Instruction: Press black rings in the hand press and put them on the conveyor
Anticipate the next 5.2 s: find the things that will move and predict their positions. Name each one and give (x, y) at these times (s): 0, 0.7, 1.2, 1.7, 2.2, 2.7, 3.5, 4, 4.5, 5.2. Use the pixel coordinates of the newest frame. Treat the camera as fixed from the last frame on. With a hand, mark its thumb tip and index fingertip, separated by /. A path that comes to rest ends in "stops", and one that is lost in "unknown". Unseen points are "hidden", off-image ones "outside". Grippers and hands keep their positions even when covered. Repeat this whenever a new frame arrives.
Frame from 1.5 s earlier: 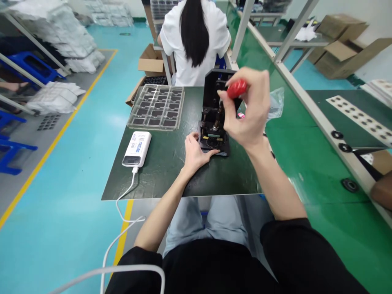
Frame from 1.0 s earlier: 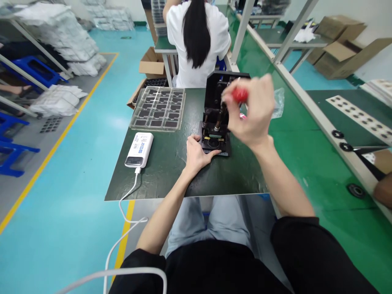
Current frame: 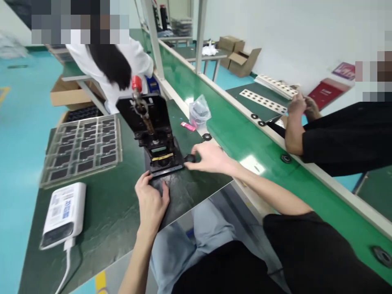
black plastic ring: (190, 158) (247, 110) (236, 119) stops
black plastic ring: (204, 148) (204, 148) (191, 169) (175, 197) (175, 200) (176, 198) stops
thin white stick: hidden hidden hidden hidden hidden (178, 174) (192, 171) (200, 169) hidden hidden
left hand: (164, 182)/(154, 173) (199, 167)/(203, 158) (209, 167)/(206, 161) (182, 203)/(172, 189) (179, 206)/(170, 191) (177, 204)/(170, 187) stops
right hand: (185, 162)/(193, 157) (242, 110)/(251, 110) (229, 161)/(222, 163) (161, 159)/(161, 164) (159, 158)/(162, 161) (175, 173)/(179, 178) (178, 188)/(181, 195) (195, 172)/(195, 176) (175, 185)/(176, 185) (176, 185)/(173, 192)

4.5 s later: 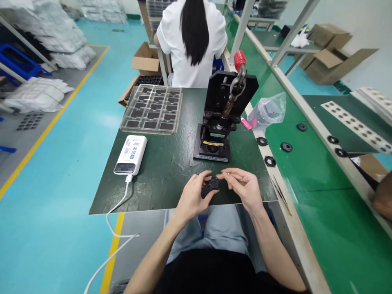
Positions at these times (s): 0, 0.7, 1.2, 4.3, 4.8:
black plastic ring: hidden hidden hidden (301, 187) (230, 170)
thin white stick: hidden hidden hidden (304, 189) (227, 173)
right hand: (225, 173)/(221, 172) (220, 173)/(213, 177) (219, 175)/(213, 179) (304, 188)/(313, 179) (232, 178)/(243, 161)

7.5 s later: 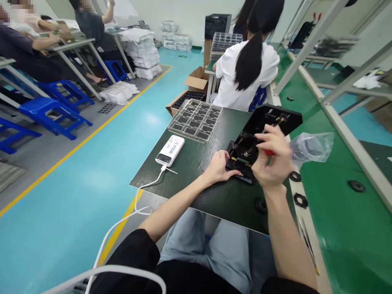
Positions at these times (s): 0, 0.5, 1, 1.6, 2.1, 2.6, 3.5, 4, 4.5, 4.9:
red-handled press lever: (269, 149) (272, 144) (272, 144) (272, 144) (272, 144) (272, 144) (272, 144) (272, 144) (303, 123) (293, 94)
black plastic ring: (261, 206) (261, 206) (261, 206) (261, 206) (261, 206) (261, 206) (242, 192) (233, 192) stops
left hand: (243, 176)/(230, 160) (228, 174)/(221, 166) (213, 198)/(217, 179) (215, 197)/(216, 180) (214, 191)/(218, 180) (238, 194)/(244, 187) (249, 190)/(250, 182) (231, 190)/(234, 177) (229, 180)/(231, 163) (228, 180)/(232, 162)
right hand: (263, 148)/(260, 146) (192, 169)/(192, 163) (168, 171)/(171, 173) (173, 173)/(174, 175) (265, 212)/(265, 209) unknown

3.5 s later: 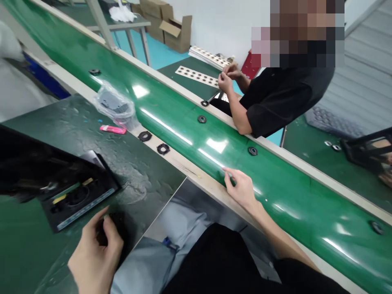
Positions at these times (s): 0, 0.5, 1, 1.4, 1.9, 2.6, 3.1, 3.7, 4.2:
black plastic ring: (76, 197) (76, 197) (76, 197) (76, 197) (71, 207) (185, 107) (174, 110) (143, 118) hidden
black plastic ring: (114, 227) (103, 244) (103, 244) (103, 244) (103, 244) (99, 247) (98, 248) (102, 242) (112, 240)
left hand: (110, 221)/(107, 209) (95, 251)/(76, 238) (79, 247)/(45, 236) (77, 248)/(42, 238) (77, 247)/(42, 235) (99, 246)/(79, 234) (101, 245)/(82, 238) (105, 237)/(81, 241) (118, 244)/(96, 239)
right hand: (224, 174)/(219, 171) outside unknown

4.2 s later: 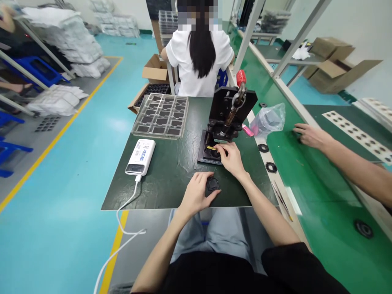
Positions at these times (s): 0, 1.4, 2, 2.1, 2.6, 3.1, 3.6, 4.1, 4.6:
right hand: (218, 146)/(212, 150) (219, 175)/(222, 183) (220, 174)/(222, 182) (232, 170)/(231, 177) (230, 179)/(227, 174) (223, 179)/(218, 179) (223, 180)/(218, 180) (221, 179)/(217, 183) (224, 177)/(222, 184)

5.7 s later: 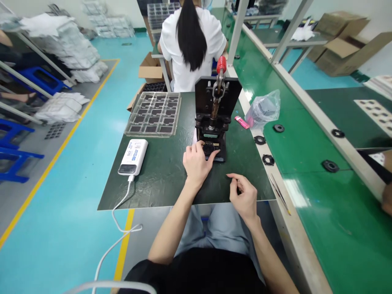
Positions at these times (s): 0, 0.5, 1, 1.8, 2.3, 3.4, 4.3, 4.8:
red-handled press lever: (222, 65) (222, 65) (226, 51) (218, 121) (221, 61) stops
black plastic ring: (209, 149) (208, 148) (208, 148) (208, 148) (208, 148) (205, 144) (312, 154) (354, 146)
black plastic ring: hidden hidden hidden hidden hidden (243, 175) (234, 173) (229, 178)
left hand: (216, 150)/(203, 145) (207, 158)/(197, 147) (201, 165)/(198, 148) (199, 166)/(197, 148) (200, 163)/(198, 145) (207, 144)/(200, 145) (239, 178)/(237, 166) (231, 184)/(229, 168)
right hand: (233, 180)/(227, 177) (264, 68)/(255, 78) (208, 37)/(216, 62) (205, 128)/(207, 126) (233, 31)/(230, 72) (242, 182)/(243, 170) (321, 151)/(313, 164) (376, 135)/(362, 150)

